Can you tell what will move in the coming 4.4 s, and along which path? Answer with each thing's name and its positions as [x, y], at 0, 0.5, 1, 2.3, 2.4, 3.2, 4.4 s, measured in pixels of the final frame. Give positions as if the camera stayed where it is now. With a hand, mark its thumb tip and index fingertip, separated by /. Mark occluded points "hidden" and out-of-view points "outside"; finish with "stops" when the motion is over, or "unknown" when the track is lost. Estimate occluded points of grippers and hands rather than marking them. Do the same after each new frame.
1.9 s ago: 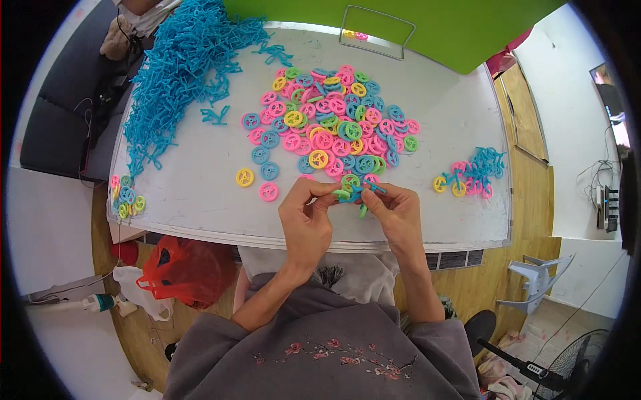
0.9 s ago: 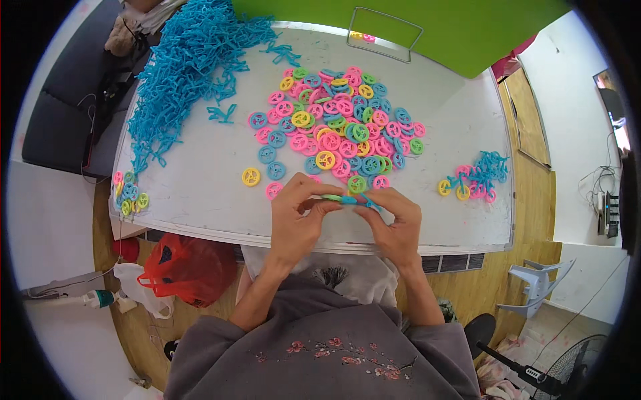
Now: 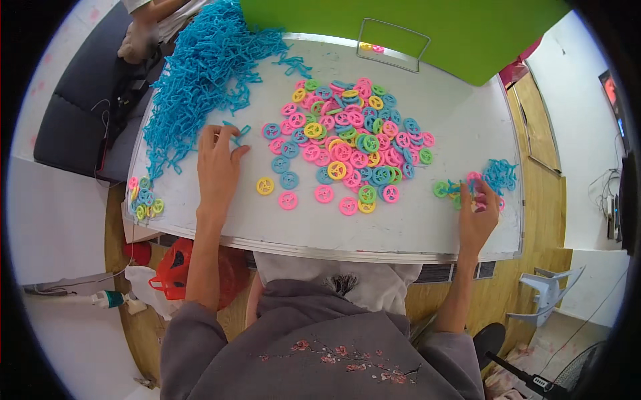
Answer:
blue plastic bicycle frame: [236, 132] [233, 153] [386, 212] [376, 219] [376, 219] [375, 214] [372, 208]
left hand: [242, 148]/[238, 133] [238, 159]/[231, 149] [352, 205]/[356, 193] [348, 203]/[348, 198] [348, 203]/[347, 199] [349, 209]/[344, 207] [344, 209]/[342, 206]
right hand: [470, 186]/[479, 181] [430, 201]/[437, 192] [372, 221]/[374, 201] [373, 223]/[372, 210] [373, 223]/[371, 211] [366, 221]/[366, 211] [364, 209]/[363, 204]

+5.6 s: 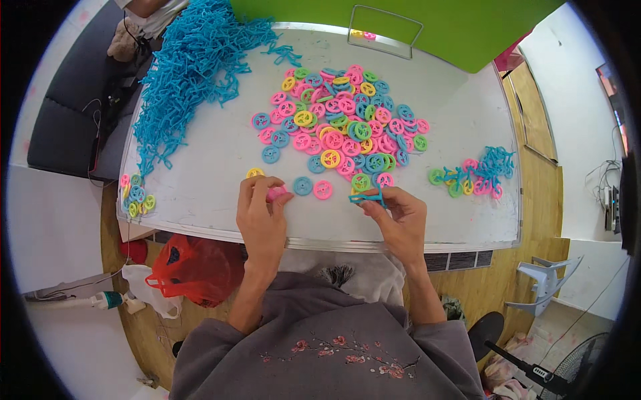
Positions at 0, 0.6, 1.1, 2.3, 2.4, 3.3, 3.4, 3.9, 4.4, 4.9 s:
blue plastic bicycle frame: [369, 198] [365, 204] [360, 200] [354, 205] [354, 204] [462, 175] [465, 170] [460, 176] stops
pink plastic wheel: [277, 193] [337, 202] [338, 200] [339, 200] [337, 200] [454, 185] [458, 182] [451, 186] stops
blue plastic bicycle frame: hidden hidden hidden hidden hidden hidden hidden [188, 131] [205, 122] [334, 213]
blue plastic bicycle frame: hidden hidden hidden hidden hidden hidden hidden hidden [205, 140] [204, 122]
left hand: [283, 192]/[279, 183] [332, 202]/[329, 193] [334, 201]/[332, 195] [331, 199]/[333, 191] [331, 200]/[331, 189] [220, 165]/[204, 148] [201, 153]/[188, 136] [191, 124]/[187, 126] [203, 113]/[204, 119] [333, 189]/[331, 191]
right hand: [364, 206]/[364, 192] [356, 210]/[357, 193] [352, 205]/[353, 195] [355, 205]/[353, 196] [358, 204]/[352, 194] [468, 179]/[471, 171] [470, 176]/[475, 168] [481, 180]/[486, 170] [426, 181]/[425, 172] [343, 221]/[343, 194]

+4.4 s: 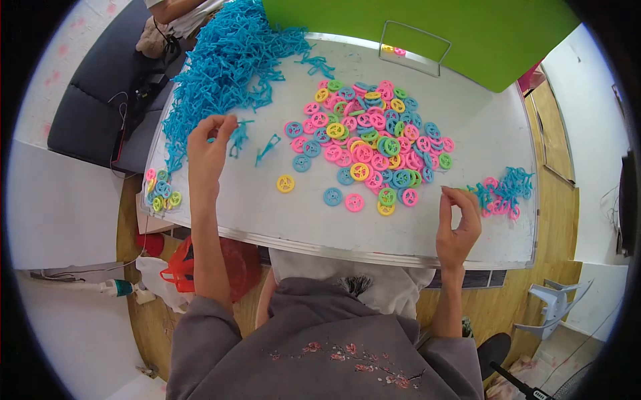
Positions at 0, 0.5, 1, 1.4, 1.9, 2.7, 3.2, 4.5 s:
blue plastic bicycle frame: [238, 125] [361, 224] [375, 204] [371, 212] [376, 214] [375, 207] [373, 209] [374, 221]
blue plastic wheel: [333, 196] [329, 196] [326, 197] [347, 209] [355, 212] [361, 205] [360, 209] [358, 217]
blue plastic bicycle frame: [237, 143] [238, 126] stops
left hand: [237, 117]/[238, 123] [362, 200]/[360, 203] [325, 199]/[325, 187] [345, 207]/[346, 202] [353, 211]/[355, 206] [355, 203]/[359, 194] [348, 203]/[358, 195] [359, 212]/[365, 200]
right hand: [448, 199]/[448, 190] [368, 232]/[370, 206] [382, 214]/[386, 201] [383, 216]/[383, 205] [374, 221]/[378, 212] [376, 207]/[381, 205] [370, 212]/[375, 207] [382, 221]/[382, 208]

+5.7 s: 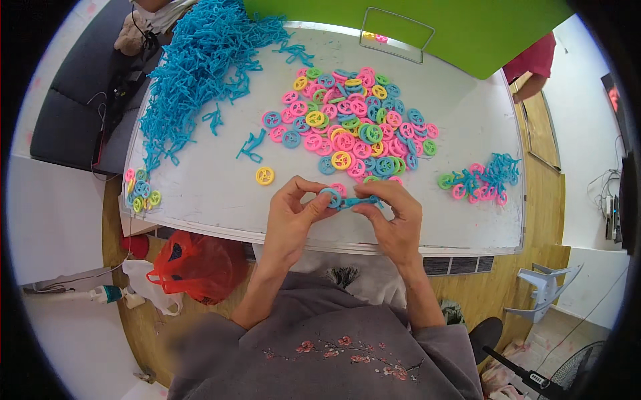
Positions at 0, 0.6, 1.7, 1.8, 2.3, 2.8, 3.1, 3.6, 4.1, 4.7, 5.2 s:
blue plastic bicycle frame: [361, 202] [352, 210] [359, 204] [361, 203] [368, 207] [467, 177] stops
blue plastic wheel: [330, 198] [334, 202] [342, 202] [344, 201] [352, 208] [453, 177] [454, 171] stops
blue plastic bicycle frame: [251, 146] [251, 146] [251, 146] [251, 146] [251, 146] [248, 148] [259, 165] [392, 220] [412, 204] [408, 209] [382, 214]
green plastic wheel: [372, 181] [372, 181] [372, 181] [372, 181] [372, 181] [372, 181] [372, 181] [372, 181] [379, 210] [356, 216] [335, 221]
left hand: [328, 196]/[325, 189] [334, 197]/[327, 194] [333, 198]/[332, 194] [337, 197]/[336, 188] [343, 208]/[348, 190] [230, 156]/[225, 155] [245, 175]/[246, 169] [368, 198]/[370, 182] [373, 205]/[378, 193] [347, 226]/[345, 196] [325, 224]/[328, 213]
right hand: [360, 205]/[361, 192] [358, 217]/[352, 204] [360, 205]/[364, 192] [361, 205]/[365, 193] [379, 207]/[381, 196] [465, 176]/[473, 169] [464, 183]/[472, 172] [390, 222]/[392, 200] [412, 208]/[412, 198] [408, 213]/[409, 199] [387, 219]/[388, 205]

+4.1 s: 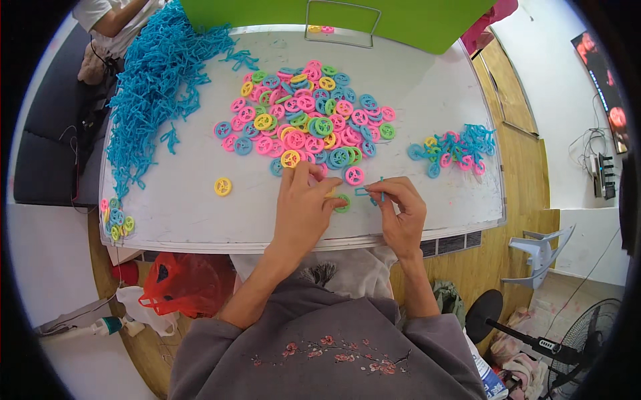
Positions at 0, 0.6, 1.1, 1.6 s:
blue plastic bicycle frame: [372, 192] [368, 198] [343, 208] [338, 211]
green plastic wheel: [340, 203] [317, 213] [298, 221] [317, 209]
left hand: [335, 199]/[337, 186] [311, 224]/[303, 195] [289, 226]/[290, 214] [313, 212]/[312, 199]
right hand: [376, 196]/[373, 186] [373, 202]/[370, 188] [351, 211]/[349, 197] [337, 215]/[339, 203]

